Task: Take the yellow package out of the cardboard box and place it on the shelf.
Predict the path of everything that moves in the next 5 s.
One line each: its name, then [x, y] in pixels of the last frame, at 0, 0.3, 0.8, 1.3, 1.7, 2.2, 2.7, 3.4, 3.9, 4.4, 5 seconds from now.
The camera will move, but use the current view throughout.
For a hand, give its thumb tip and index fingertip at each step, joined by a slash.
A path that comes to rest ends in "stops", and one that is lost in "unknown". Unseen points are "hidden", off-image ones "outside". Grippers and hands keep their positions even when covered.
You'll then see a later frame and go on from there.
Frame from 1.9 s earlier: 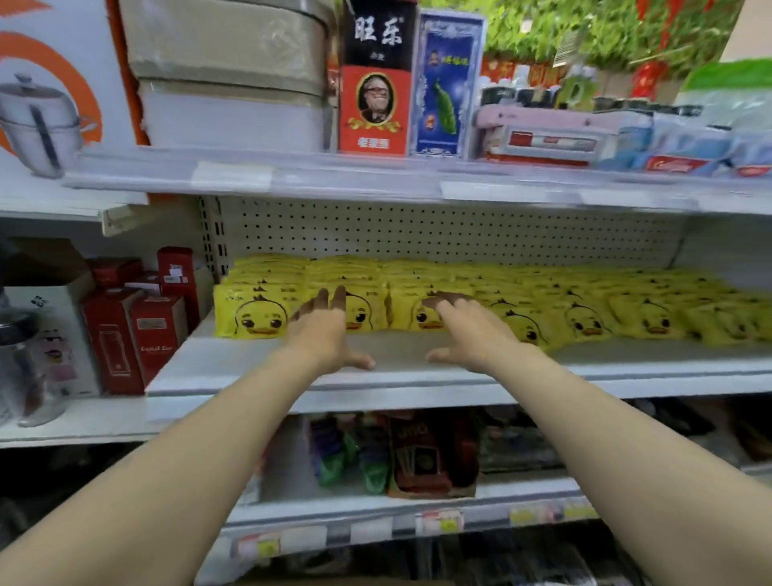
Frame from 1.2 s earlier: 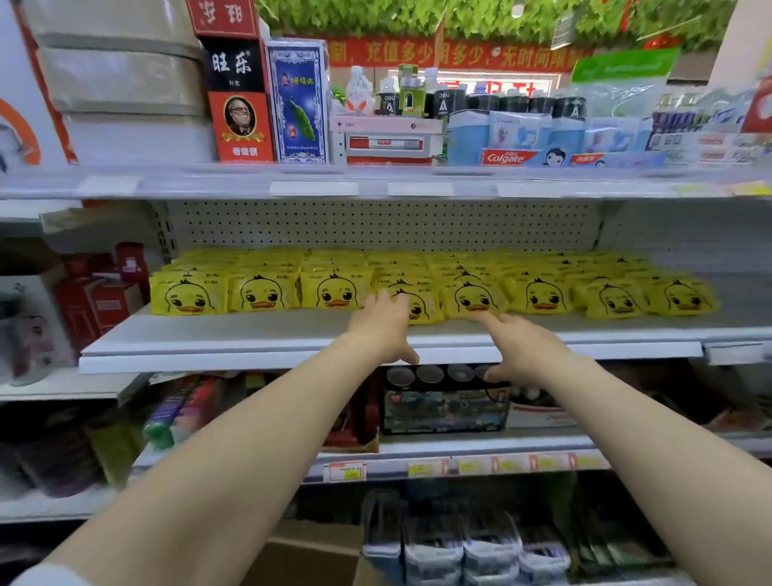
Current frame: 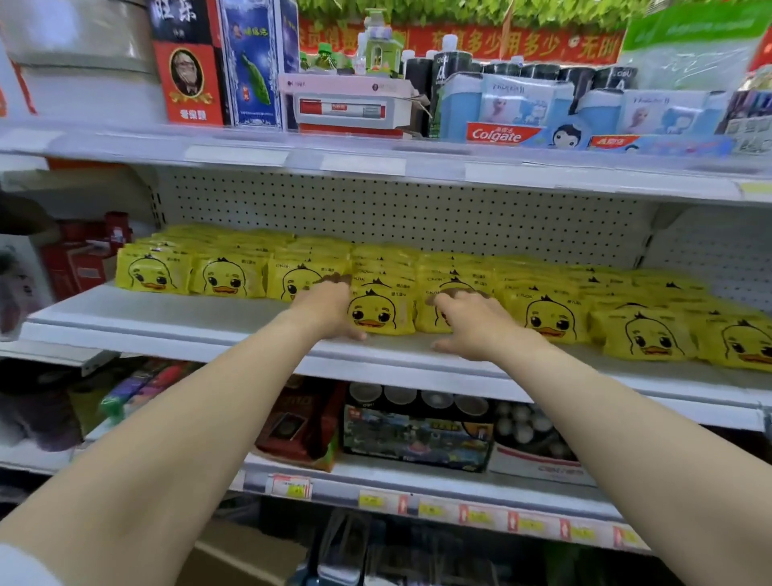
yellow duck wipes pack: [378, 307] [372, 311] [375, 300] [377, 301] [377, 297] [378, 296] [380, 293] stops
left hand: [368, 336]/[340, 300] [357, 330]/[361, 259] [358, 320]/[369, 251] [359, 320]/[371, 251] [361, 313]/[373, 248] [362, 310]/[374, 246] [364, 308]/[375, 247] [366, 306]/[375, 249] [365, 306]/[374, 249] [349, 299]/[353, 250] [351, 302]/[350, 258]
right hand: [431, 345]/[433, 303] [388, 326]/[399, 268] [379, 321]/[391, 258] [380, 319]/[394, 255] [380, 311]/[396, 251] [382, 310]/[396, 250] [383, 305]/[396, 249] [384, 303]/[396, 247] [383, 304]/[397, 249] [403, 299]/[414, 262] [403, 300]/[415, 265]

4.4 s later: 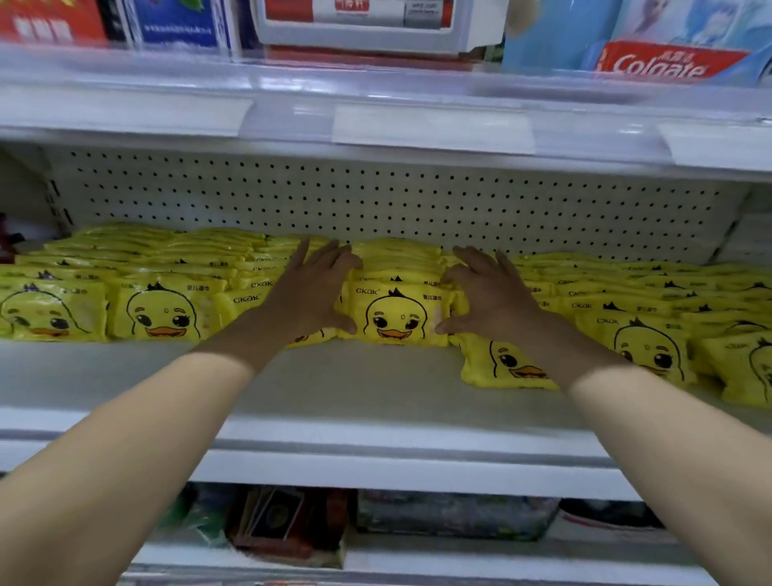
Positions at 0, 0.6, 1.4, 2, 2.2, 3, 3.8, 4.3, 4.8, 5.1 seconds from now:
left hand: [355, 334]/[356, 261] [358, 335]/[352, 271] [367, 298]/[359, 284] [366, 301]/[360, 296] [360, 300]/[352, 290] [373, 292]/[367, 287] [373, 275]/[373, 270] [373, 277]/[368, 271] [367, 262]/[366, 259] [373, 261]/[372, 257]
right hand: [434, 331]/[443, 274] [431, 328]/[444, 277] [431, 303]/[436, 294] [435, 306]/[440, 300] [435, 298]/[440, 293] [432, 297]/[437, 293] [442, 278]/[442, 269] [440, 281]/[443, 282] [432, 266]/[435, 261] [430, 267]/[433, 261]

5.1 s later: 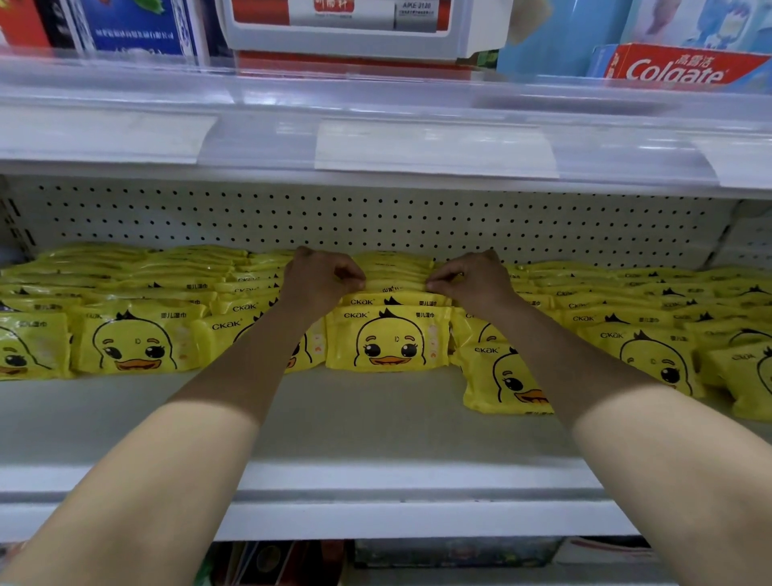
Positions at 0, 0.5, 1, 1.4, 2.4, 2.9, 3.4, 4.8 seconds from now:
left hand: [364, 278]/[362, 273] [369, 277]/[366, 276] [372, 274]/[369, 272] [370, 280]/[369, 273] [369, 278]/[367, 267] [365, 261]/[362, 256] [368, 261]/[365, 260] [365, 251]/[364, 248]
right hand: [424, 282]/[427, 276] [425, 280]/[428, 279] [425, 272]/[428, 270] [419, 276]/[423, 271] [408, 276]/[413, 273] [417, 263]/[420, 261] [415, 265]/[418, 266] [419, 252]/[422, 247]

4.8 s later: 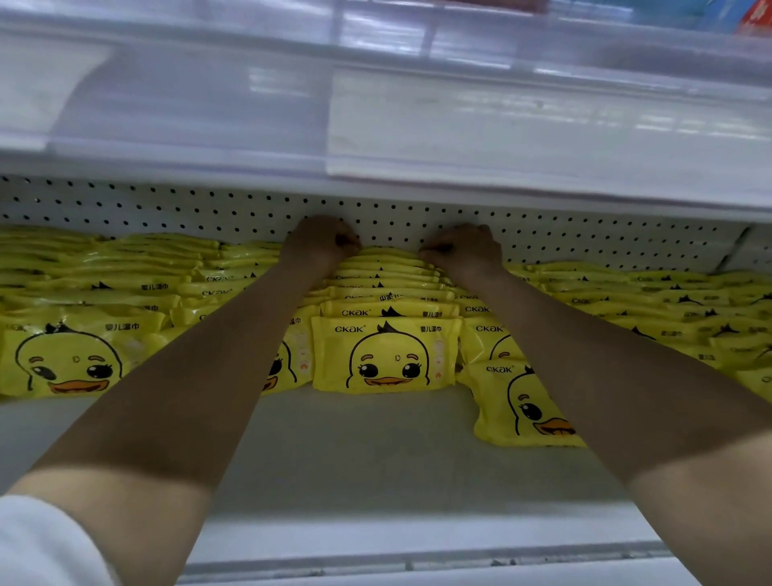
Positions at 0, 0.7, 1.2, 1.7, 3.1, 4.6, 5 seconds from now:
yellow duck wipes pack: [247, 358] [247, 358] [247, 358] [236, 367] [248, 352] [212, 345] [212, 345]
yellow duck wipes pack: [533, 404] [533, 404] [533, 404] [533, 404] [533, 404] [566, 412] [563, 388]
left hand: [358, 246]/[357, 242] [358, 244]/[356, 243] [355, 244]/[344, 228] [205, 405]/[196, 265] [200, 400]/[217, 263] [542, 432]/[503, 350] [517, 407]/[512, 311]
right hand: [420, 249]/[423, 243] [417, 248]/[423, 245] [400, 239]/[410, 236] [239, 370]/[251, 277] [325, 374]/[343, 277] [571, 439]/[547, 348] [555, 410]/[563, 332]

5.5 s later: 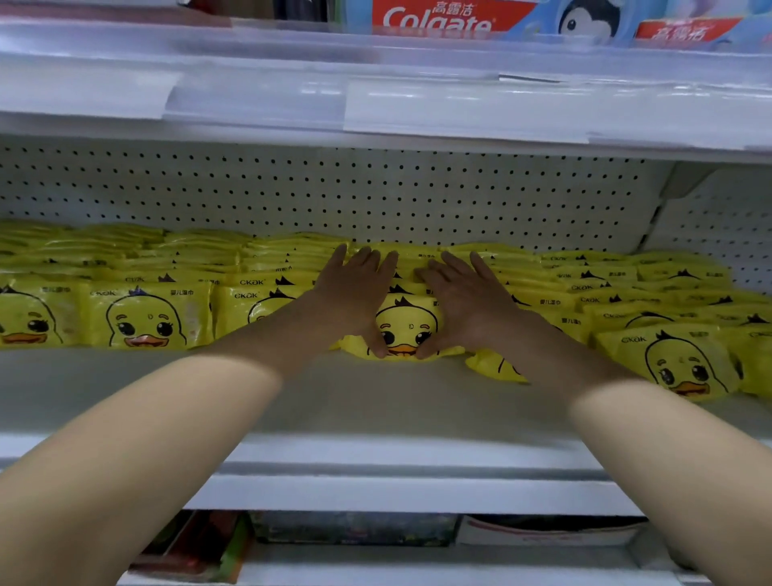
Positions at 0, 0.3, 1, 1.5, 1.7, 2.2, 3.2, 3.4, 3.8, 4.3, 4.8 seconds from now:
yellow duck wipes pack: [265, 313] [265, 313] [265, 313] [265, 313] [265, 313] [278, 322] [279, 312] stops
yellow duck wipes pack: [404, 327] [404, 314] stops
left hand: [383, 358]/[390, 248] [386, 344]/[388, 245] [370, 343]/[394, 242] [362, 346]/[380, 240] [335, 331]/[340, 219] [241, 364]/[261, 249] [267, 327]/[272, 272] [268, 322]/[275, 270] [291, 275]/[287, 271] [278, 270]/[264, 262] [245, 351]/[270, 250]
right hand: [416, 358]/[418, 267] [415, 343]/[417, 252] [404, 339]/[406, 247] [438, 343]/[425, 242] [398, 333]/[408, 230] [281, 356]/[283, 251] [294, 339]/[315, 271] [281, 331]/[317, 274] [311, 273]/[317, 271] [298, 270]/[326, 264] [273, 341]/[296, 250]

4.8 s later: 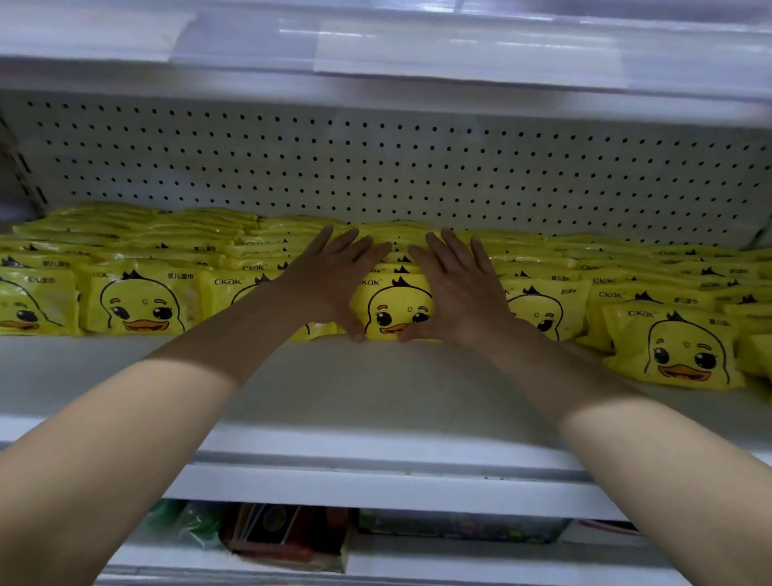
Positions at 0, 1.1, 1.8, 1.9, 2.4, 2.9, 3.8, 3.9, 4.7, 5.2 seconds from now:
yellow duck wipes pack: [678, 347] [658, 343] [631, 319] [626, 316] [621, 315] [611, 311] [619, 314] [622, 315] [620, 322] [620, 322]
yellow duck wipes pack: hidden hidden hidden hidden hidden hidden hidden hidden [656, 274] outside
left hand: [363, 344]/[384, 239] [644, 375]/[641, 260] [628, 353]/[617, 240] [622, 347]/[615, 239] [619, 346]/[619, 239] [592, 339]/[617, 239] [621, 343]/[614, 230] [626, 341]/[618, 236] [640, 287]/[613, 263] [752, 304]/[667, 237]
right hand: [395, 335]/[413, 240] [697, 386]/[680, 275] [654, 349]/[645, 245] [649, 345]/[639, 242] [648, 344]/[633, 241] [639, 340]/[630, 240] [642, 337]/[647, 234] [648, 329]/[649, 240] [669, 280]/[666, 264] outside/[765, 256]

